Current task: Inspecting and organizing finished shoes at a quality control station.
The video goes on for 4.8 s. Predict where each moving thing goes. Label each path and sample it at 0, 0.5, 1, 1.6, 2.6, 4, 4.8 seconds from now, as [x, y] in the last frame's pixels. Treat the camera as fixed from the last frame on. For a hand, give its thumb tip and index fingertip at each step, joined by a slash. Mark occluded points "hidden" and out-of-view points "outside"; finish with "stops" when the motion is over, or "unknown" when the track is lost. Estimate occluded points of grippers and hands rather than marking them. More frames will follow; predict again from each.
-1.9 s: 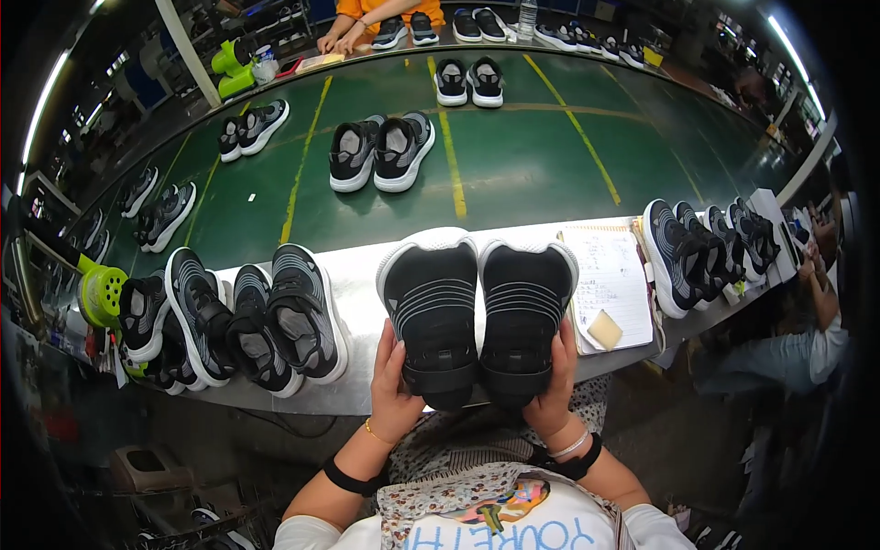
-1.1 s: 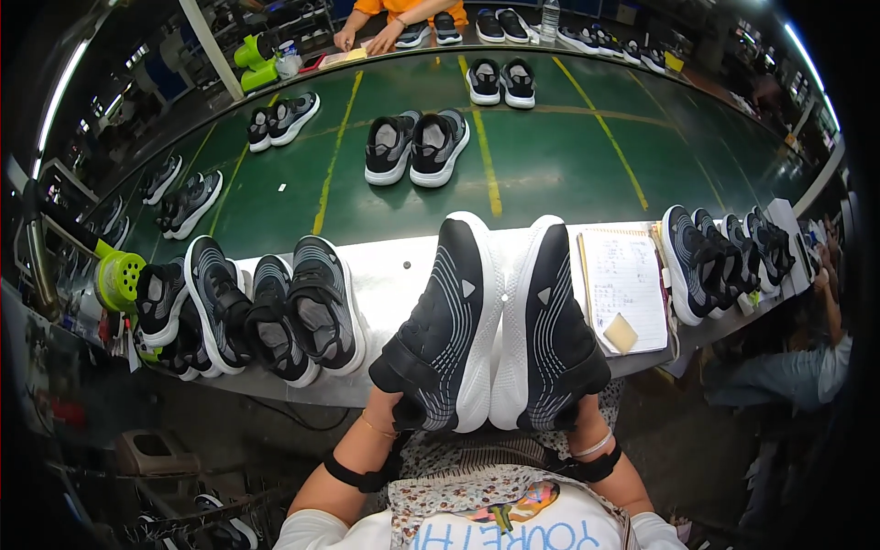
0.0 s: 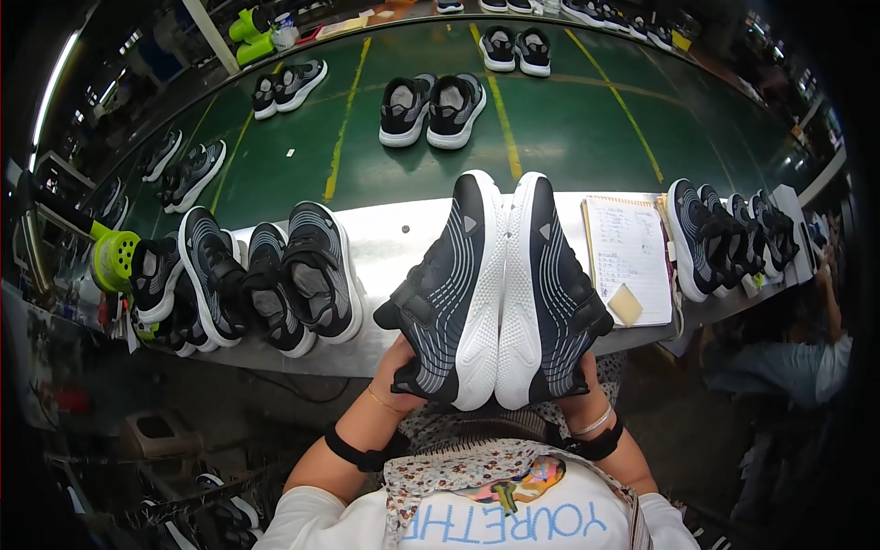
black sneaker with white sole: [451, 294] [444, 269] [432, 269] [417, 269] [408, 245] stops
black sneaker with white sole: [547, 294] [542, 272] [542, 275] [535, 281] [531, 371] [497, 333] [489, 348]
pair of black striped sneakers: [704, 238] [704, 238] [704, 238] [704, 238] [704, 238] [704, 240] [747, 220]
left hand: [429, 333]/[446, 304] [432, 357]/[421, 294] unknown
right hand: [563, 338]/[543, 311] [542, 350]/[570, 295] [540, 357]/[568, 303] [540, 367]/[568, 302] [578, 420]/[574, 373] [692, 296]/[707, 273] [742, 262]/[752, 250]

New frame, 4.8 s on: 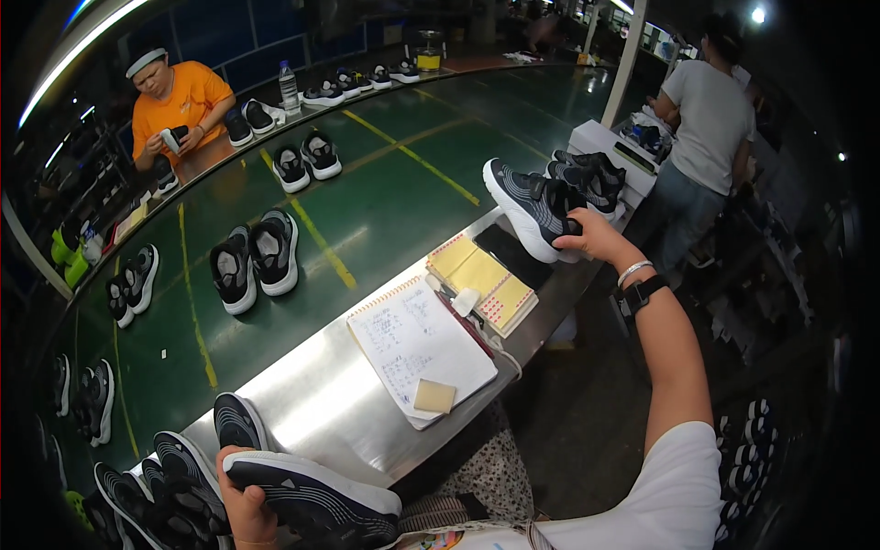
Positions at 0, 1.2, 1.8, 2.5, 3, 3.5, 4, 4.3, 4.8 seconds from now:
black sneaker with white sole: [241, 423] [241, 423] [241, 423] [241, 423] [241, 423] [241, 423] [245, 452] [248, 451] [259, 464]
black sneaker with white sole: [319, 500] [320, 501] [315, 493] [312, 516] [318, 533] [311, 516] [267, 444] [266, 440] [276, 451]
pair of black striped sneakers: [536, 206] [527, 226] stops
pair of black strap sneakers: hidden hidden hidden hidden hidden [84, 316] [84, 316] [84, 316] [141, 375]
small red sticker: hidden hidden hidden hidden [320, 509] [299, 468] hidden hidden hidden
left hand: [256, 486]/[241, 450] [263, 493]/[247, 449] [287, 480]/[260, 440] [279, 503]/[259, 449] [281, 525]/[272, 462] [274, 486]/[258, 447] [308, 526]/[268, 486] [314, 511]/[280, 494] [313, 527]/[282, 505]
right hand: [554, 246]/[562, 224] [528, 299]/[529, 296] [537, 283]/[542, 285] [519, 281]/[521, 282] [359, 512]/[326, 511] [385, 535]/[343, 490] [307, 483]/[305, 439] [286, 426]/[285, 393] [169, 336]/[183, 300]

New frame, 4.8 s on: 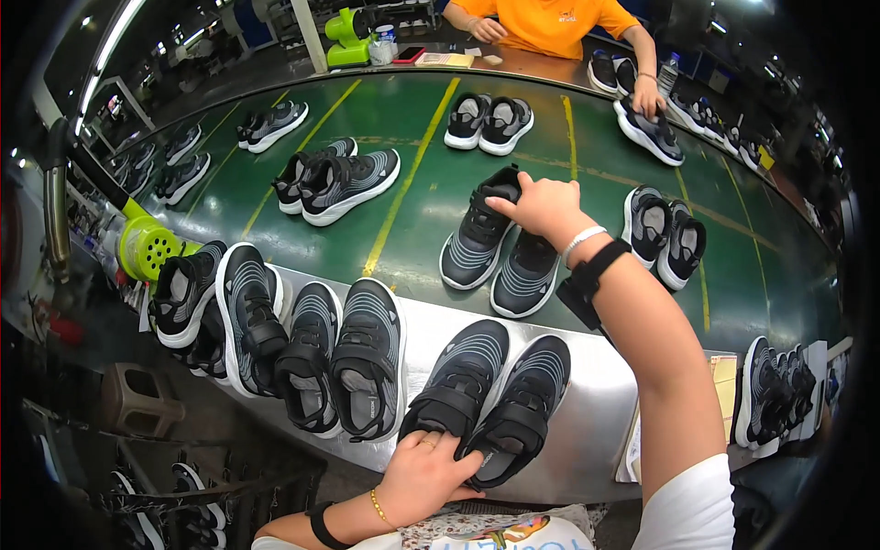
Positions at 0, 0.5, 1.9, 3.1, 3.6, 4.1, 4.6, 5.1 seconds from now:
black sneaker with white sole: [457, 385] [460, 381] [345, 471] outside outside outside outside hidden
black sneaker with white sole: [523, 410] [519, 411] outside outside outside outside outside hidden
pair of black strap sneakers: [503, 245] [518, 242] outside [526, 538] [561, 486] [585, 443] [535, 512] [567, 483]
pair of black white-soled sneakers: hidden hidden [199, 525] [199, 525] [199, 525] [199, 525] [205, 522] outside
left hand: [475, 493]/[475, 459] [480, 490]/[474, 460] outside/[386, 533] outside outside [209, 527]/[198, 524] [220, 513]/[216, 514] [207, 544]/[205, 545]
right hand: [491, 205]/[525, 186] [515, 204]/[545, 185] [591, 462]/[606, 431] [602, 448]/[602, 408] unknown

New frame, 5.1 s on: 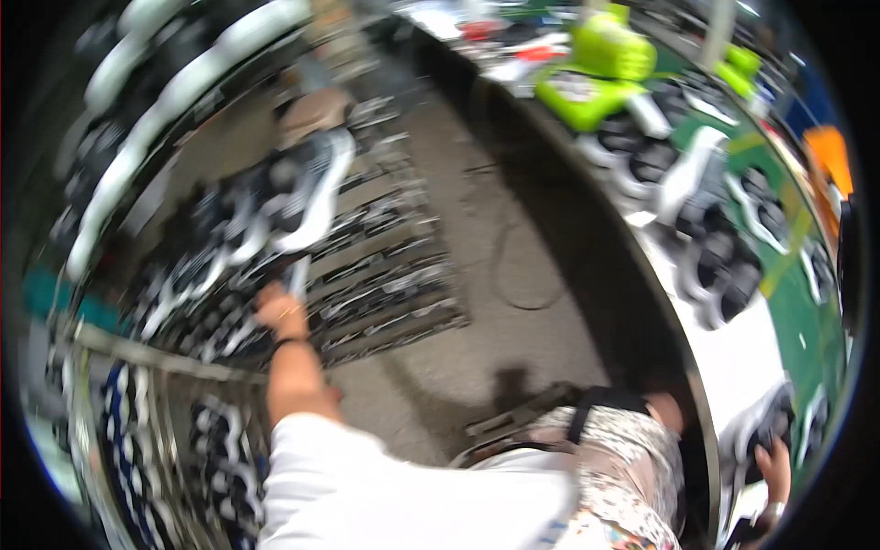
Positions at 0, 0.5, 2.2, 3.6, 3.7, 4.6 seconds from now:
pair of black strap sneakers: [763, 433] [768, 374] [378, 250] hidden hidden hidden
left hand: [303, 282]/[299, 282] [715, 408]/[748, 383] [382, 283]/[363, 265] [733, 426]/[763, 388] [734, 428]/[765, 388] [735, 404]/[745, 397]
right hand: [758, 464]/[768, 447] [725, 419]/[739, 402] unknown

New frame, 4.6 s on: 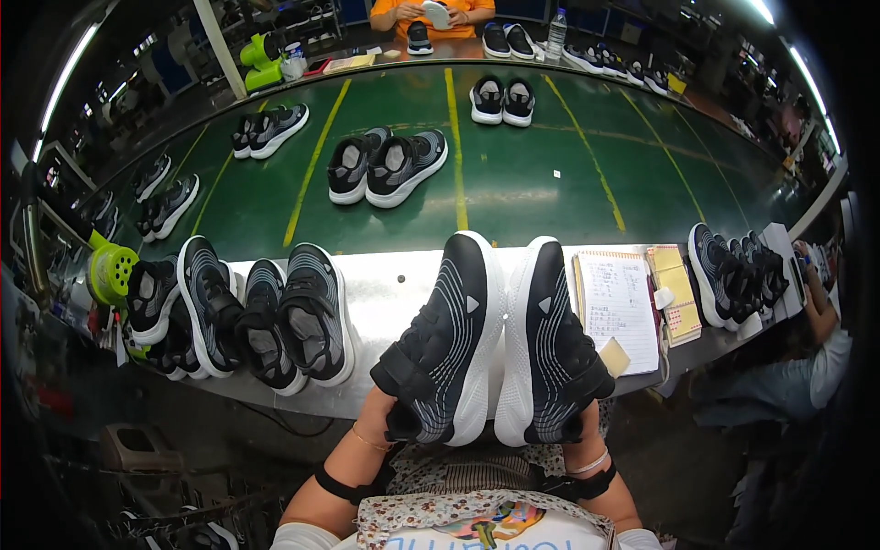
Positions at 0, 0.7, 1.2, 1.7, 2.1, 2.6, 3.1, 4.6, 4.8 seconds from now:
black sneaker with pale stripes: [443, 344] [445, 357] [436, 358] [117, 368] [97, 342] [91, 348] [408, 415] [447, 447] [445, 446]
black sneaker with pale stripes: [553, 346] [552, 357] [529, 344] [521, 318] [527, 314] [522, 317] [501, 324] stops
left hand: [413, 385]/[424, 355] [409, 386]/[435, 370] [421, 383]/[440, 370] [118, 396]/[116, 368] [97, 370]/[97, 350] [93, 375]/[93, 353] [313, 435]/[357, 387] [460, 424]/[462, 336] [446, 431]/[458, 339]
right hand: [560, 388]/[556, 358] [552, 384]/[545, 355] [554, 368]/[532, 344] [556, 335]/[561, 307] [565, 332]/[569, 308] [562, 330]/[563, 305] [498, 303]/[452, 280] [454, 319]/[435, 379] [451, 318]/[429, 384]

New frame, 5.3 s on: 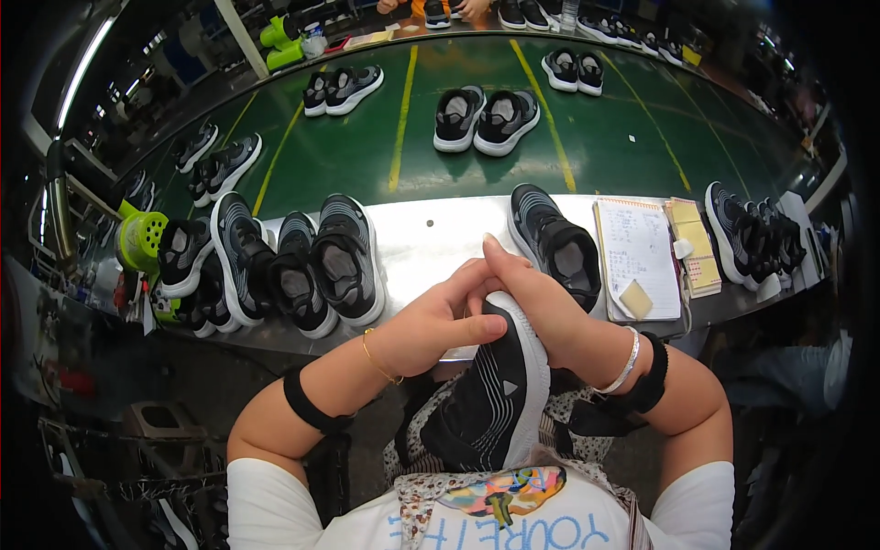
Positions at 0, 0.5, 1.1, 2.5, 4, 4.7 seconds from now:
black sneaker with pale stripes: [495, 385] [489, 388] [470, 391] [402, 275] stops
black sneaker with pale stripes: [555, 247] [555, 247] [555, 247] [522, 231] [138, 307] [482, 415]
left hand: [504, 329]/[513, 267] [503, 329]/[500, 261] [466, 403]/[483, 259] [455, 279]/[419, 207] [135, 332]/[138, 307] [470, 268]/[521, 257]
right hand: [491, 236]/[483, 311] [478, 244]/[480, 313] [484, 265]/[438, 295] [552, 329]/[571, 289] [483, 366]/[476, 307] [534, 307]/[491, 327]

